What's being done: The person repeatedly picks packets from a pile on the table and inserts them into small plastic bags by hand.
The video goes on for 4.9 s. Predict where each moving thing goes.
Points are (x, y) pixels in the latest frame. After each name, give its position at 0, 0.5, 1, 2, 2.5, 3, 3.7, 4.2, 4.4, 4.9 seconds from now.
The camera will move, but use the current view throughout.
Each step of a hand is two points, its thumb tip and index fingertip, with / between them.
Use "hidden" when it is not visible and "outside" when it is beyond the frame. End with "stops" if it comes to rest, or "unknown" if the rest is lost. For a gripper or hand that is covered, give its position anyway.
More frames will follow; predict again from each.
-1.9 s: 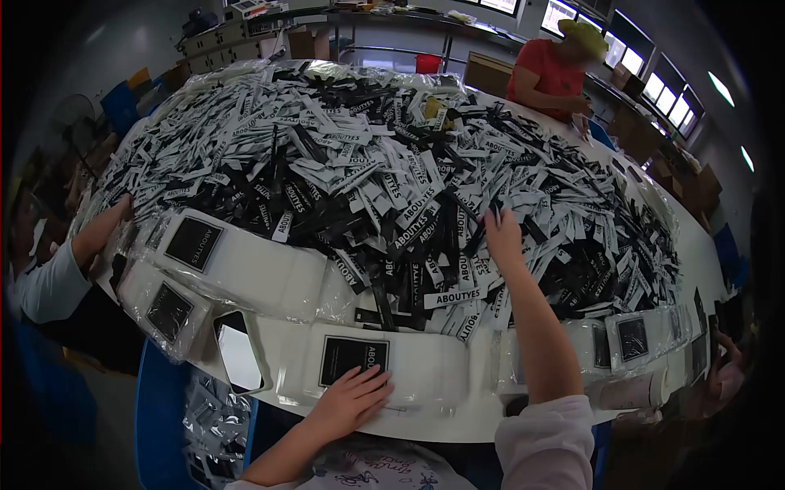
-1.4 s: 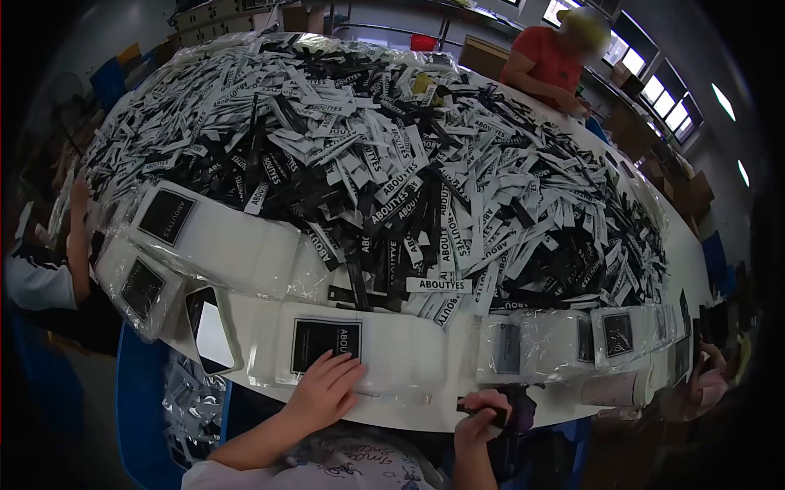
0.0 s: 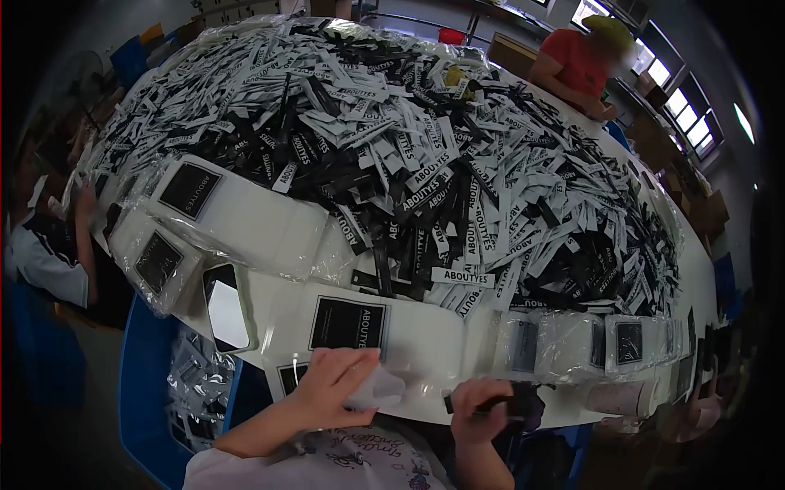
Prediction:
clear plastic bag with black label: (353, 383) (371, 391) (368, 393) (282, 406) hidden hidden hidden hidden hidden hidden
bunch of black and white packets: (481, 404) (416, 390) hidden hidden hidden hidden hidden hidden hidden hidden
clear plastic bag with black label: hidden hidden (382, 339) (382, 339) (382, 339) (382, 339) (393, 365) (358, 398) (361, 402) (365, 398)
bunch of black and white packets: hidden hidden hidden hidden (440, 250) (524, 334) (460, 375) (415, 421) (422, 417) (433, 408)
left hand: (369, 410)/(376, 356) (394, 427)/(395, 356) (374, 416)/(375, 348) (259, 413)/(267, 406) (333, 397)/(342, 365) (354, 376)/(366, 357) (389, 404)/(407, 396) (384, 429)/(401, 378) (382, 417)/(392, 370) (403, 425)/(393, 356)
right hand: (504, 408)/(481, 406) (411, 390)/(432, 353) (393, 410)/(392, 393) (413, 342)/(413, 323) (444, 266)/(437, 241) (509, 324)/(515, 320) (437, 377)/(447, 375) (386, 419)/(394, 405) (388, 426)/(396, 411) (442, 399)/(417, 384)

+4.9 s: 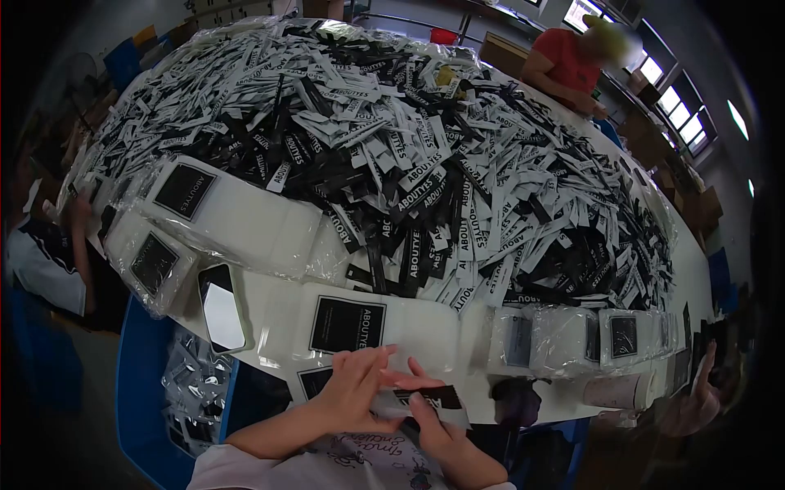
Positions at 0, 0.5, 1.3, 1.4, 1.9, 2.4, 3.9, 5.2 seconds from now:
clear plastic bag with black label: (362, 393) (376, 390) (372, 409) (375, 408) hidden hidden hidden hidden
clear plastic bag with black label: (381, 330) (381, 330) (381, 330) (381, 330) (381, 330) (381, 330) (361, 400) (371, 386)
bunch of black and white packets: hidden hidden hidden hidden (496, 265) (570, 261) (416, 416) hidden
left hand: (400, 421)/(389, 351) (395, 429)/(398, 352) (375, 393)/(380, 384) (365, 397)/(374, 386) (191, 385)/(183, 379) (312, 402)/(318, 380) (381, 425)/(399, 382) (374, 408)/(377, 340)
right hand: (438, 392)/(413, 379) (386, 422)/(379, 404) (408, 395)/(408, 384) (402, 393)/(402, 381) (513, 286)/(498, 272) (549, 258)/(546, 243) (391, 423)/(398, 405) (393, 403)/(400, 382)

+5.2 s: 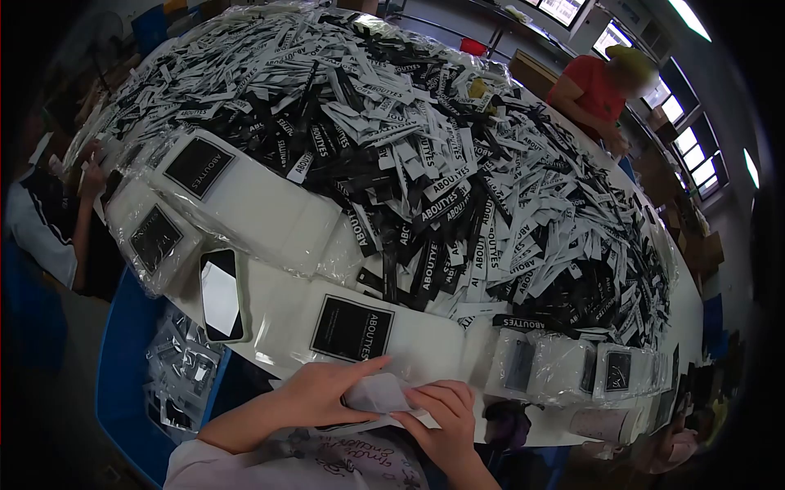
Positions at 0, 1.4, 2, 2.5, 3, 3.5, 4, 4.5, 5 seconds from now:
clear plastic bag with black label: (385, 338) (385, 338) (385, 349) (383, 374) (365, 414) (386, 405) (377, 401) (377, 408) (368, 406)
bunch of black and white packets: hidden (487, 307) (485, 392) (452, 391) (400, 422) (454, 418) hidden hidden hidden
left hand: (375, 420)/(387, 352) (289, 410)/(296, 377) (364, 385)/(377, 368) (382, 419)/(394, 406) (382, 440)/(416, 399) (395, 428)/(399, 366) (386, 437)/(400, 369) (386, 423)/(394, 370) (354, 408)/(362, 401)
right hand: (395, 416)/(406, 397) (489, 319)/(490, 301) (487, 378)/(485, 376) (425, 387)/(442, 376) (384, 427)/(385, 409) (464, 414)/(432, 407) (384, 428)/(386, 407) (392, 425)/(394, 408) (399, 405)/(402, 392)

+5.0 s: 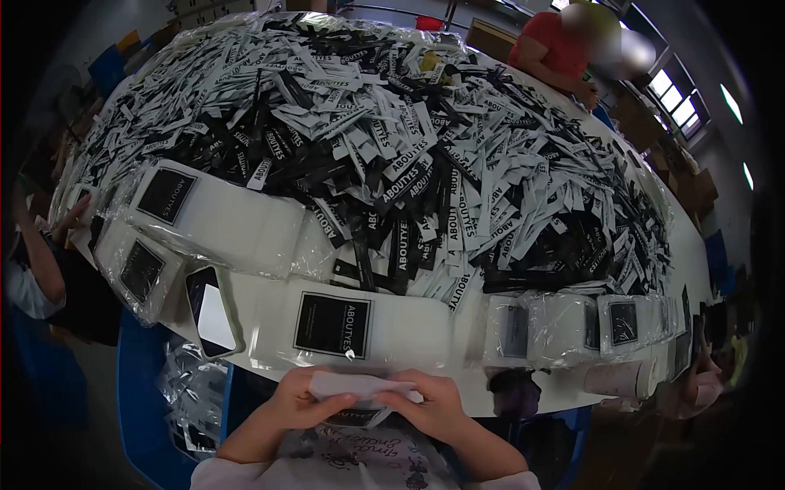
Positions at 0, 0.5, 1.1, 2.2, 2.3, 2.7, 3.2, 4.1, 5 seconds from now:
clear plastic bag with black label: (369, 331) (369, 331) (371, 333) (350, 370) (373, 395) (364, 390) (368, 392) (368, 390) hidden
bunch of black and white packets: hidden (500, 267) (500, 284) (405, 390) (407, 402) (436, 389) (417, 395) hidden hidden
left hand: (343, 399)/(349, 391) (232, 421)/(224, 386) (359, 371)/(367, 347) (378, 420)/(396, 372) (385, 426)/(404, 377) (367, 409)/(393, 368) (393, 425)/(382, 358) (370, 396)/(369, 371) (247, 424)/(243, 392)
right hand: (386, 391)/(388, 377) (500, 277)/(499, 262) (492, 285)/(487, 274) (452, 325)/(463, 305) (457, 327)/(469, 305) (449, 354)/(464, 325) (383, 398)/(396, 356) (400, 374)/(404, 357) (500, 281)/(496, 265)

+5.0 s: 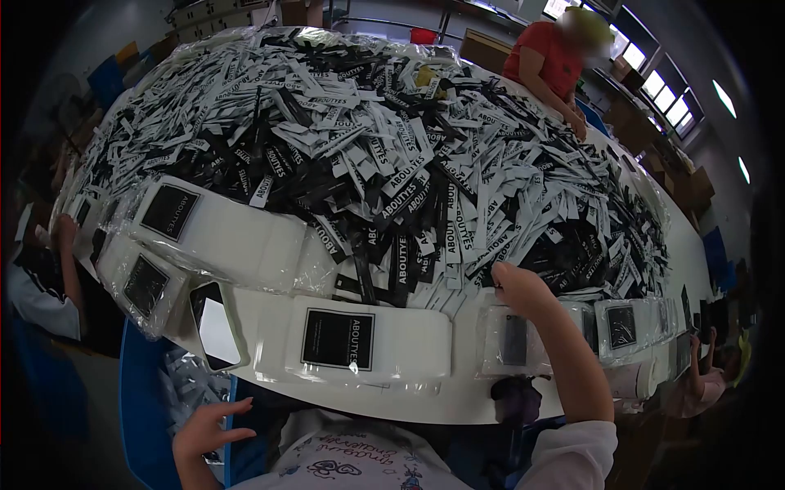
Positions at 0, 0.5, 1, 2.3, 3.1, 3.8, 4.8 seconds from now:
clear plastic bag with black label: (373, 342) (373, 342) (368, 350) (370, 404) (371, 402) (372, 403) (342, 421)
bunch of black and white packets: hidden (450, 301) (492, 383) (414, 402) (388, 402) hidden hidden
left hand: (253, 435)/(248, 404) (370, 385)/(379, 355) (356, 381)/(362, 365) (376, 425)/(388, 382) (392, 429)/(392, 367) (377, 411)/(379, 375) (331, 425)/(341, 415)
right hand: (498, 291)/(493, 276) (459, 310)/(453, 295) (480, 369)/(483, 370) (389, 421)/(401, 413) (396, 412)/(397, 396) (394, 407)/(402, 384) (374, 425)/(368, 409)

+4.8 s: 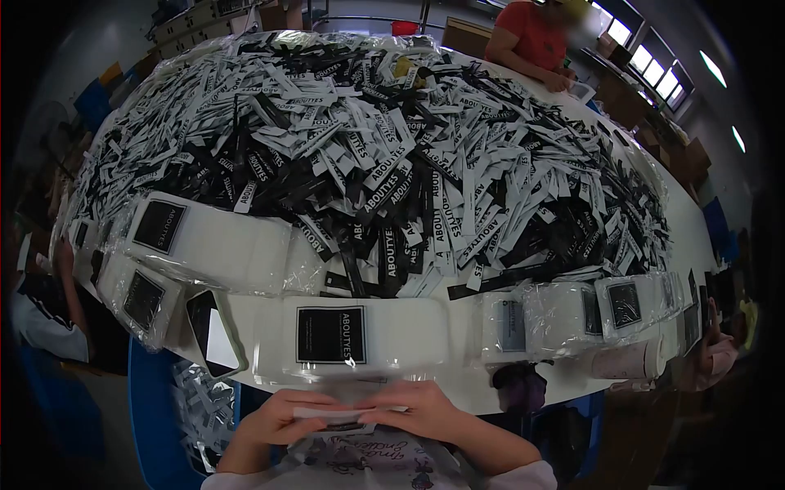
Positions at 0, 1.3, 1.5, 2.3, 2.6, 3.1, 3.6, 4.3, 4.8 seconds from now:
clear plastic bag with black label: (368, 336) (368, 336) (368, 336) (371, 358) (339, 383) (366, 411) (358, 394) (359, 404) (364, 406)
bunch of black and white packets: hidden (425, 395) (424, 426) (479, 372) (409, 410) (422, 408) (426, 405) (405, 396) (395, 399)
left hand: (325, 424)/(334, 413) (397, 420)/(400, 424) (398, 438)/(415, 431) (373, 400)/(378, 389) (390, 423)/(375, 372) (371, 429)/(387, 385) (389, 410)/(383, 353) (384, 429)/(377, 356) (381, 429)/(373, 356)
right hand: (367, 422)/(361, 406) (424, 395)/(421, 372) (433, 395)/(420, 388) (453, 375)/(454, 383) (378, 406)/(385, 393) (393, 420)/(403, 412) (420, 394)/(389, 390) (413, 403)/(449, 361) (401, 417)/(413, 386)

